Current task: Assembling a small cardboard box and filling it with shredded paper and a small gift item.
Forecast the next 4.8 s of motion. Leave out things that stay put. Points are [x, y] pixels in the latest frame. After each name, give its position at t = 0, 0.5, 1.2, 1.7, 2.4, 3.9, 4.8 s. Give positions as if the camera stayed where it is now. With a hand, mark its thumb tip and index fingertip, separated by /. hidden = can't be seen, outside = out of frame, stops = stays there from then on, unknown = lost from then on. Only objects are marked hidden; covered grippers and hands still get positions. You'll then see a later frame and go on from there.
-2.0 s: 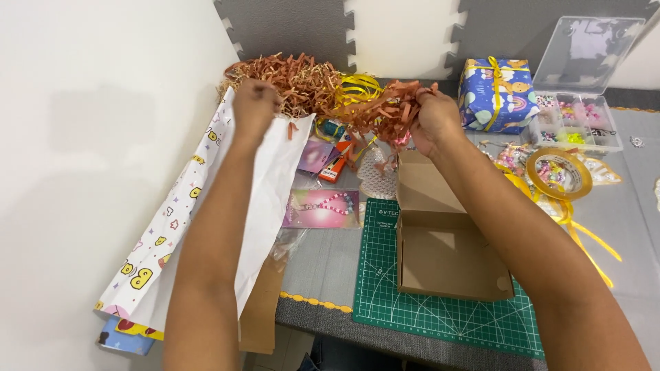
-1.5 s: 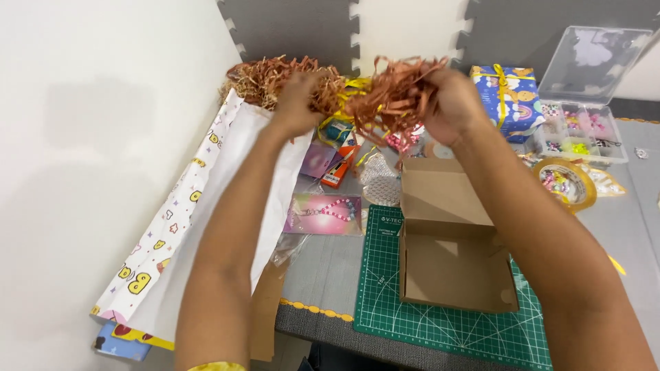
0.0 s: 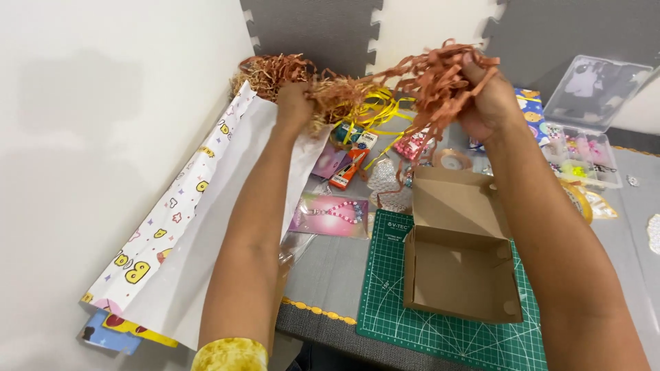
large clump of rust-brown paper strips: [438, 85] [443, 85] [608, 64] [655, 97] [515, 142] [489, 208] [481, 212]
heap of brown and tan shredded paper: [289, 82] [295, 85] [292, 90] [299, 86] [307, 94] stops
left hand: [307, 102]/[317, 99] [347, 129]/[329, 58] [307, 104]/[308, 102] [303, 96]/[266, 52] [494, 171]/[508, 152] [462, 275]/[447, 280] [434, 264]/[445, 261]
right hand: [462, 53]/[449, 59] [466, 52]/[455, 54] [627, 25]/[599, 32] outside [551, 131]/[563, 119] [505, 205]/[514, 186] [492, 210]/[495, 190]

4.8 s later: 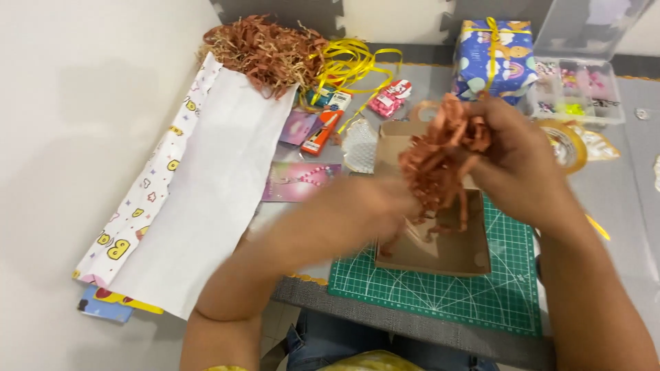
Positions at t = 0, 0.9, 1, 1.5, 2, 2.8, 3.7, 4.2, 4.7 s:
large clump of rust-brown paper strips: [441, 157] [432, 196] [427, 225] [421, 234] [413, 216] [405, 212] [396, 219] [398, 209] [413, 214]
small brown cardboard box: [433, 222] [433, 222] [433, 222] [433, 222] [417, 189] [410, 188] [408, 195] stops
left hand: [394, 216]/[406, 212] [429, 217]/[459, 128] [409, 223]/[453, 164] [393, 211]/[421, 172] [384, 224]/[383, 211] [391, 175]/[397, 174] [393, 198]/[392, 184] [393, 211]/[395, 164] [392, 223]/[384, 211]
right hand: [455, 154]/[454, 131] [459, 220]/[426, 196] [472, 233]/[427, 204] [475, 239]/[437, 220] [453, 208]/[440, 206] [420, 189]/[422, 163] [427, 213]/[415, 199] [422, 222]/[407, 197] [440, 221]/[427, 218]

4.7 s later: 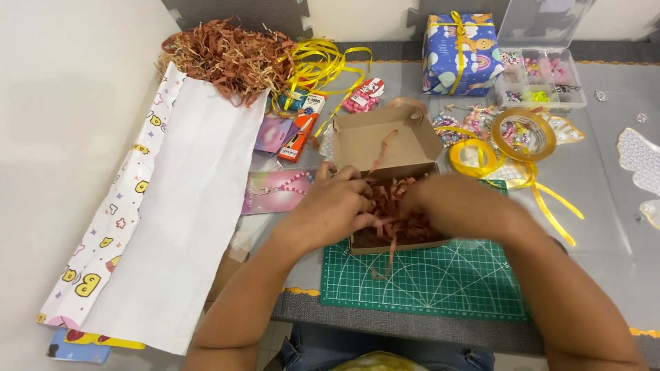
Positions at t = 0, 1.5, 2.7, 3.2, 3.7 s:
heap of brown and tan shredded paper: [227, 58] [227, 58] [220, 10] [232, 50] [230, 51]
left hand: [379, 224]/[369, 212] [358, 158]/[345, 124] [252, 119]/[248, 112] [267, 118]/[261, 112] [226, 132]/[226, 126]
right hand: [425, 217]/[412, 215] [387, 187]/[366, 175] outside [271, 34]/[252, 32] [250, 5]/outside

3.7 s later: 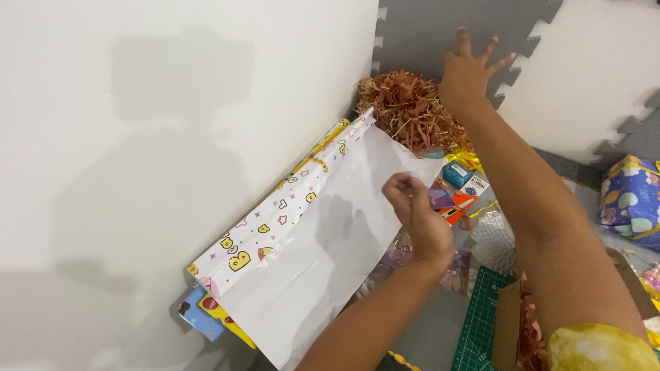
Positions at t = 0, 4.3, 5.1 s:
heap of brown and tan shredded paper: [410, 108] [424, 119] [436, 117]
left hand: [414, 184]/[414, 178] [430, 146]/[424, 152] [487, 159]/[478, 158]

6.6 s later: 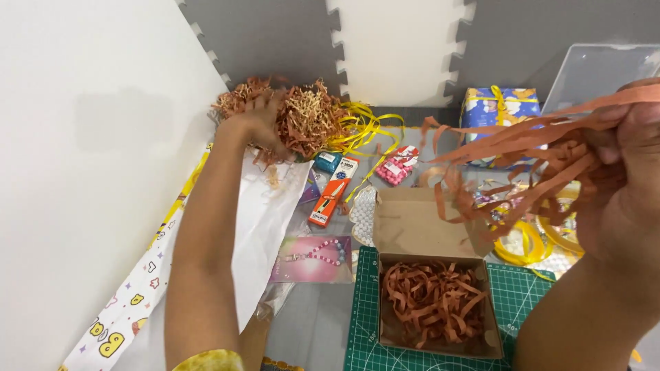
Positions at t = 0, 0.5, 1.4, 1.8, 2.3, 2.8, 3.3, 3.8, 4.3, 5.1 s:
small clump of rust-brown paper strips: [547, 165] [549, 169] [456, 212] [439, 257] [428, 301] [439, 293] [437, 300] [426, 301] hidden hidden
small brown cardboard box: [434, 276] [434, 276] [434, 276] [434, 276] [434, 276] [434, 276] [439, 299] [438, 293] [457, 304] [457, 304]
left hand: [294, 154]/[279, 85] [250, 124]/[270, 104] [404, 224]/[424, 209] [412, 268]/[421, 278] [415, 309]/[419, 298] [413, 299]/[407, 291] [409, 295]/[415, 259] [435, 300]/[446, 266] [404, 293]/[420, 291] [434, 328]/[426, 308]
right hand: [640, 111]/[605, 117] [623, 138]/[604, 165] [533, 176]/[522, 192] [478, 220]/[472, 234] [461, 312]/[440, 296] [456, 265]/[448, 249] [463, 283]/[454, 262] [463, 310]/[457, 313] [492, 309]/[480, 301] [485, 329]/[472, 307]

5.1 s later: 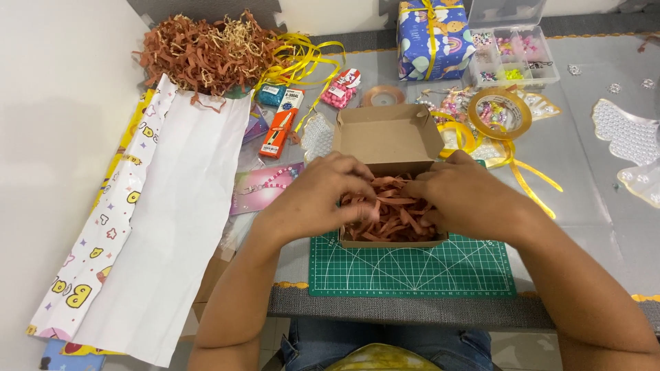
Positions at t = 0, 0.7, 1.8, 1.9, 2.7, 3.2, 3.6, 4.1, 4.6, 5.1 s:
beaded keychain in pink packet: [265, 188] [265, 188] [265, 188] [265, 188] [282, 184] [291, 191] [297, 163] [333, 120] [360, 197] [358, 197]
left hand: [377, 214]/[371, 203] [372, 235]/[359, 227] [355, 164]/[354, 164] [326, 133]/[328, 131] [283, 189]/[280, 169] [302, 184]/[304, 163] [262, 119]/[236, 82] [294, 106]/[289, 100] [348, 155]/[346, 136] [335, 156]/[342, 154]
right hand: [425, 215]/[414, 200] [426, 204]/[415, 199] [421, 208]/[402, 196] [428, 198]/[400, 187] [390, 237]/[385, 201] [343, 206]/[342, 155] [356, 166]/[354, 152] [380, 140]/[383, 128] [381, 152]/[370, 127] [391, 146]/[385, 140]

